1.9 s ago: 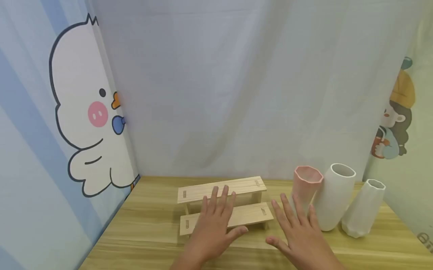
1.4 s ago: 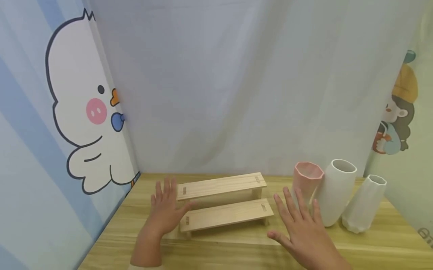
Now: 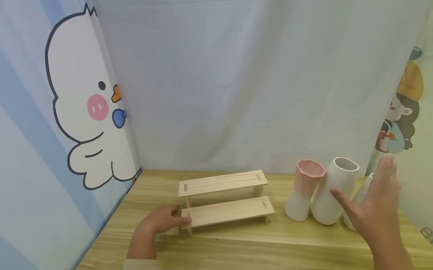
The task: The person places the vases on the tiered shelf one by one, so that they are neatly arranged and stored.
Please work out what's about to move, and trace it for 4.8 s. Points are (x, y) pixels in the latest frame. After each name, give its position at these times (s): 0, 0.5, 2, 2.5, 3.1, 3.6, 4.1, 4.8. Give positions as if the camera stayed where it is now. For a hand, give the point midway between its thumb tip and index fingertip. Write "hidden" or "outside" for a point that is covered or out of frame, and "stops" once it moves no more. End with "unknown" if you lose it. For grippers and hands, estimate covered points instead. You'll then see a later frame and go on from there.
white faceted tapered vase: (359, 201) (359, 201) (364, 202) (364, 203) (363, 203) (364, 205) (377, 204) (384, 205)
right hand: (344, 170) (384, 171) (362, 170) (359, 174) (361, 175) (364, 176) (381, 174) (383, 171)

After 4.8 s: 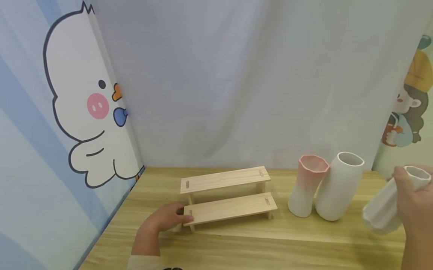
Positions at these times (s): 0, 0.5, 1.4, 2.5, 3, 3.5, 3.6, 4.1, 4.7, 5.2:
white faceted tapered vase: (388, 203) (389, 205) (372, 204) (339, 208) (325, 210) (318, 212) (317, 211) (309, 214) (300, 218) (288, 224)
right hand: (389, 167) (385, 166) (366, 167) (329, 172) (316, 177) (309, 179) (307, 180) (299, 183) (287, 188) (276, 194)

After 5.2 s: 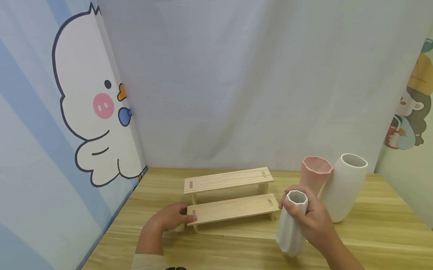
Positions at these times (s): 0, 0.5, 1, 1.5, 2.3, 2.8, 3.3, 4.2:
white faceted tapered vase: (292, 224) (286, 227) (278, 231) (271, 228) (264, 215) (259, 209) (253, 203) (243, 196)
right hand: (280, 194) (274, 198) (265, 200) (258, 198) (252, 186) (247, 181) (241, 176) (231, 170)

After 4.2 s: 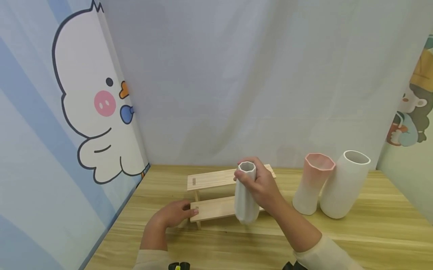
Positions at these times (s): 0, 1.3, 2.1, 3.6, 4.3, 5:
white faceted tapered vase: (246, 194) (233, 189) (226, 189) (214, 189) (210, 187) (207, 187)
right hand: (233, 167) (219, 163) (211, 163) (199, 163) (196, 162) (193, 161)

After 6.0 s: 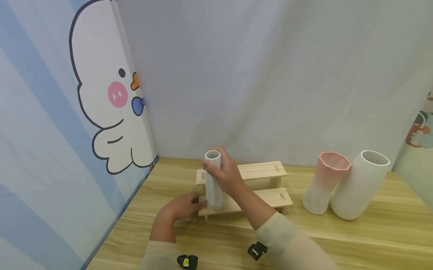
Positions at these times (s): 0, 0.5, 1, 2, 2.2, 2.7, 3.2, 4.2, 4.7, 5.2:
right hand: (204, 156) (204, 156) (204, 156) (227, 151) (236, 153) (264, 165) (285, 168) (341, 161) (366, 156) (388, 149)

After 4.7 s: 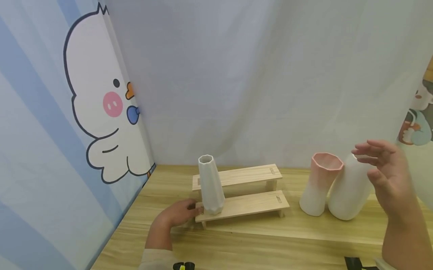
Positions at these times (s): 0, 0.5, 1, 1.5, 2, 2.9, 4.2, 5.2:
right hand: (356, 153) (377, 145) (383, 144) (380, 144) (369, 148) (355, 151) (347, 155) (350, 154)

